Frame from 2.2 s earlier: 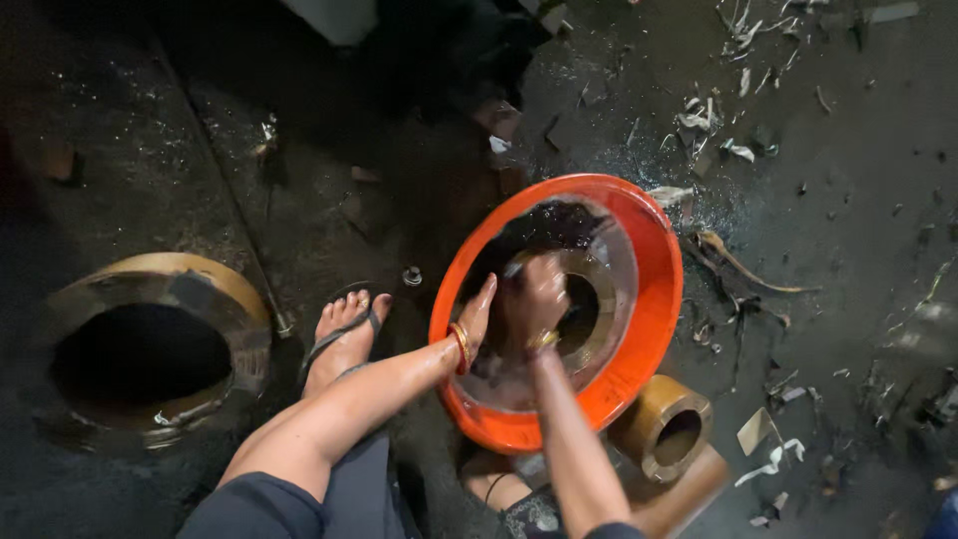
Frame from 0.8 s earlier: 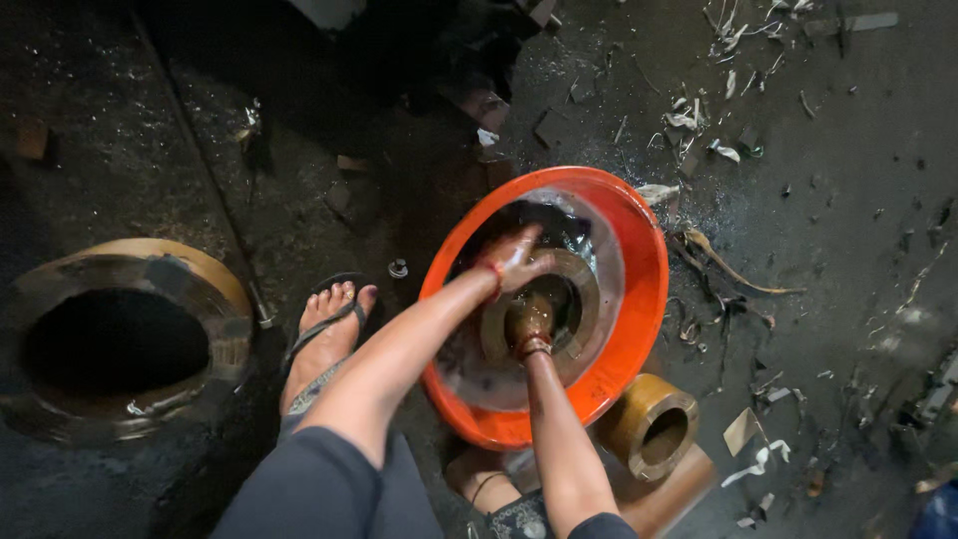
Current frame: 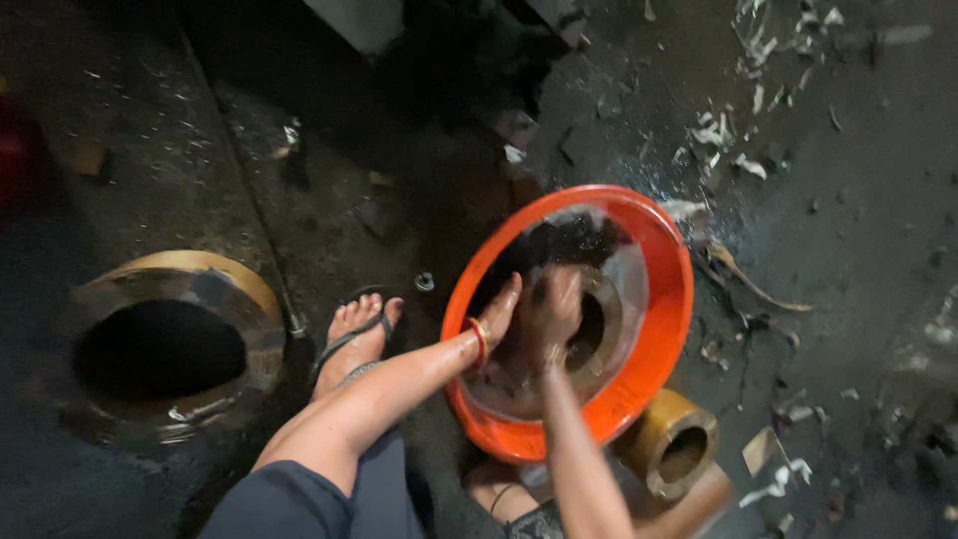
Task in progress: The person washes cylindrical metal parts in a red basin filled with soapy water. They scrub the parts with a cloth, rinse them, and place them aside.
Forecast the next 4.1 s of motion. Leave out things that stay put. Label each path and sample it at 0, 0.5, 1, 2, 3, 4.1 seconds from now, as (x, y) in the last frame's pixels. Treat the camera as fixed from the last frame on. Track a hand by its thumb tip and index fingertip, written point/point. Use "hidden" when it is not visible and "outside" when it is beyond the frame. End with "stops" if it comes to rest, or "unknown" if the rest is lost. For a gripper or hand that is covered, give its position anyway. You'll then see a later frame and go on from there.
dark blue-gray cloth: (534, 309) (530, 303) (525, 312) (559, 297) (509, 320) (616, 293)
left hand: (519, 269)/(517, 269) (518, 268)/(518, 272) (511, 263)/(512, 276) (535, 313)/(539, 245) (505, 260)/(519, 264) (534, 330)/(514, 278)
right hand: (537, 273)/(553, 261) (521, 305)/(531, 293) (517, 308)/(527, 297) (530, 307)/(539, 302) (508, 313)/(522, 303) (613, 285)/(631, 288)

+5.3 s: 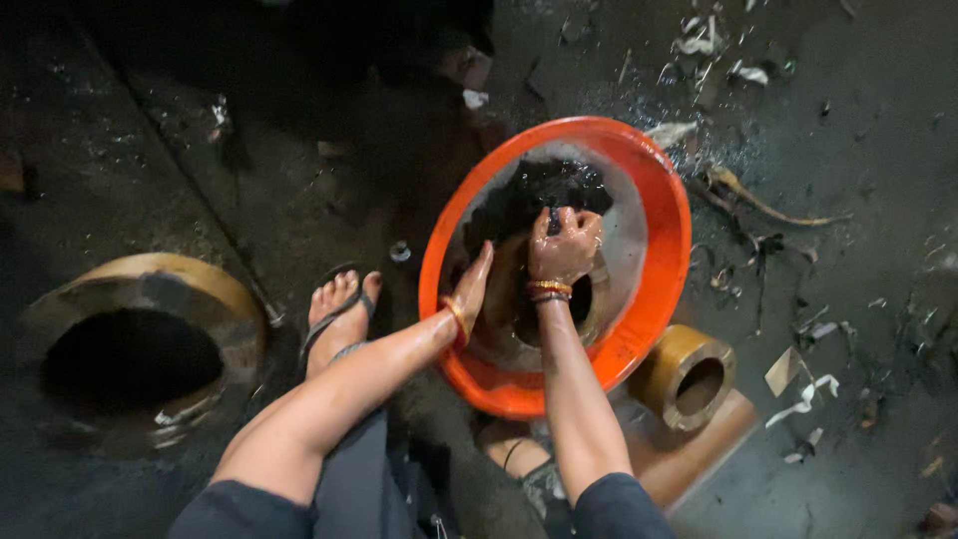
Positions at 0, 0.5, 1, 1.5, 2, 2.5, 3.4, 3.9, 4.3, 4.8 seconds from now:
tan cylindrical metal coil: (548, 293) (549, 295) (543, 294) (513, 271) (485, 259) (502, 258) (505, 250) (508, 248) (481, 247) (493, 247)
dark blue-gray cloth: (557, 220) (551, 226) (536, 251) (506, 264) (471, 245) (600, 309) (545, 247) (544, 265) (584, 234) (584, 209)
left hand: (485, 251)/(497, 255) (490, 242)/(503, 251) (502, 254)/(492, 239) (485, 302)/(489, 287) (461, 300)/(466, 295) (503, 289)/(517, 275) (472, 207)/(461, 223) (487, 204)/(471, 224) (453, 207)/(445, 220) (428, 206)/(431, 225)
right hand: (534, 225)/(548, 227) (530, 227)/(542, 228) (523, 237)/(556, 229) (503, 287)/(518, 250) (464, 269)/(463, 239) (590, 337)/(614, 290) (514, 280)/(544, 249) (516, 286)/(541, 261) (547, 248)/(570, 226) (574, 214)/(588, 198)

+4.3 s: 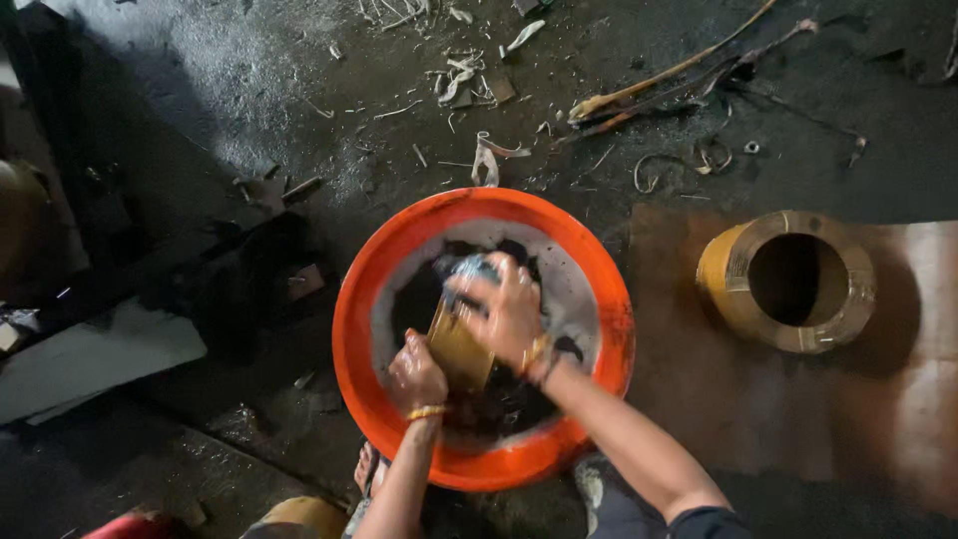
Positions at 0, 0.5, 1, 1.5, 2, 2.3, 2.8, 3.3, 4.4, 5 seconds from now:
tan cylindrical metal coil: (470, 337) (486, 326) (481, 341) (481, 336) (462, 360) (461, 370) (478, 335) (468, 346) (459, 369) (471, 354)
dark blue-gray cloth: (476, 279) (513, 241) (460, 329) (459, 331) (489, 292) (487, 311) (451, 363) (446, 352) (458, 347) (477, 326)
left hand: (413, 335)/(431, 342) (426, 340)/(442, 348) (416, 331)/(440, 341) (418, 339)/(432, 349) (397, 353)/(424, 361) (388, 358)/(422, 361) (403, 378)/(423, 371) (386, 344)/(404, 335) (385, 373)/(393, 369) (397, 363)/(432, 367)
right hand: (457, 314)/(457, 285) (507, 253)/(510, 230) (457, 360)/(453, 324) (467, 361)/(458, 328) (480, 328)/(480, 301) (467, 349)/(471, 320) (450, 392)/(438, 371) (442, 391)/(440, 354) (464, 377)/(463, 350) (471, 365)/(468, 343)

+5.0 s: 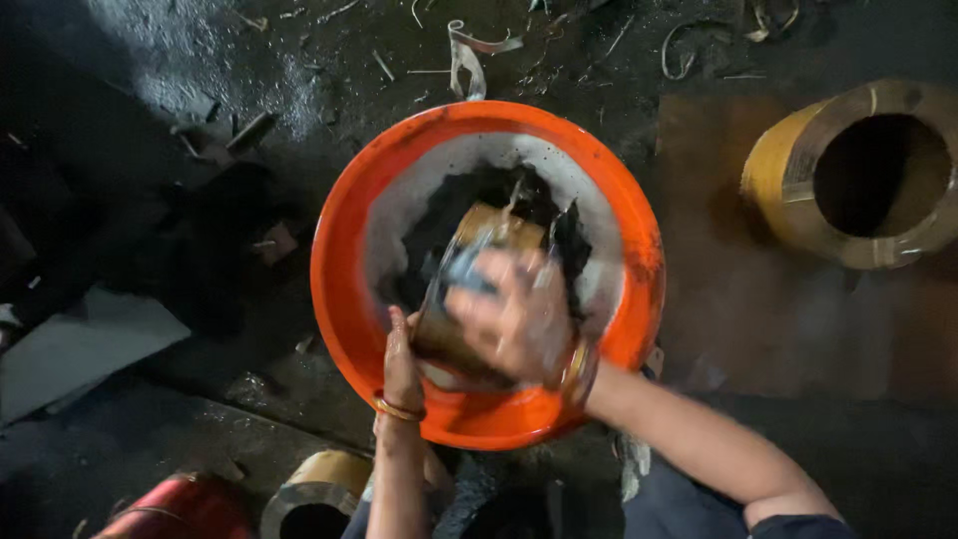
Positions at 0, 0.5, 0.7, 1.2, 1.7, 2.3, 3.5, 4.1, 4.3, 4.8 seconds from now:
tan cylindrical metal coil: (476, 292) (454, 314) (436, 299) (424, 286) (437, 276) (433, 277) (445, 287) (436, 270) (446, 290) (446, 264)
dark blue-gray cloth: (473, 273) (484, 216) (515, 207) (521, 236) hidden hidden hidden hidden hidden hidden
left hand: (397, 312)/(437, 310) (378, 322)/(404, 345) (351, 295)/(382, 318) (336, 282)/(377, 294) (378, 265)/(401, 291) (389, 291)/(404, 292) (404, 257)/(429, 256) (394, 300)/(413, 308) (407, 266)/(430, 268) (411, 312)/(422, 313)
right hand: (472, 316)/(464, 294) (469, 227)/(482, 207) (505, 220)/(521, 203) (512, 255)/(505, 237) (473, 287)/(468, 284) (448, 327)/(434, 319) (455, 317)/(442, 298) (440, 310)/(432, 300) (441, 328)/(430, 310) (452, 294)/(438, 264)

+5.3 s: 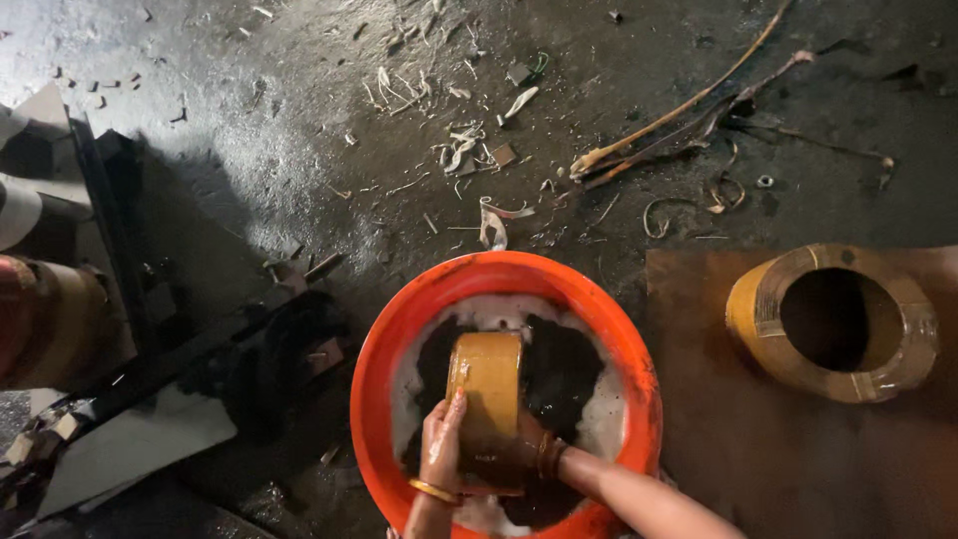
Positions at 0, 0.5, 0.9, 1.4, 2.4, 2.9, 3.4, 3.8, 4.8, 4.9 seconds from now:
tan cylindrical metal coil: (486, 407) (473, 389) (457, 397) (458, 395) (452, 406) (445, 409) (442, 414) (455, 423) (456, 457) (459, 458)
left hand: (458, 392)/(474, 401) (433, 361)/(444, 389) (398, 371)/(418, 403) (398, 371)/(415, 405) (383, 388)/(409, 413) (369, 399)/(395, 400) (355, 408)/(379, 404) (369, 416)/(399, 403) (365, 489)/(391, 469) (369, 496)/(394, 475)
right hand: (481, 441)/(469, 425) (502, 415)/(497, 397) (515, 403)/(511, 370) (534, 393)/(512, 367) (561, 374)/(552, 349) (510, 400)/(523, 411) (492, 374)/(502, 389) (497, 391)/(522, 392) (531, 413)/(564, 391) (535, 414)/(567, 390)

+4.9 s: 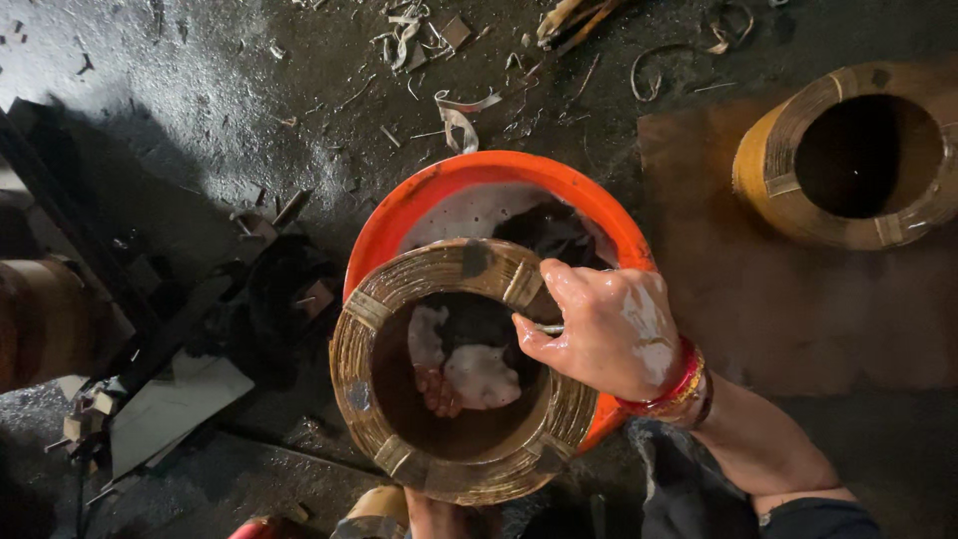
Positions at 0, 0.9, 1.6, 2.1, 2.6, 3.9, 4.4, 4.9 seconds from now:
tan cylindrical metal coil: (461, 371) (483, 365) (497, 311) (875, 340) outside outside hidden hidden
tan cylindrical metal coil: (371, 518) (371, 518) (371, 518) (371, 518) (371, 518) (371, 518) (371, 518) (407, 516)
left hand: (391, 415)/(411, 393) (398, 407)/(416, 389) (389, 345)/(413, 331) (908, 362)/(867, 293) (954, 357)/outside (721, 308)/(727, 292) (323, 401)/(320, 395) (472, 491)/(426, 494)
right hand: (519, 322)/(550, 291) (519, 316)/(543, 262) (610, 269)/(628, 227) (869, 341)/(855, 308) outside outside unknown

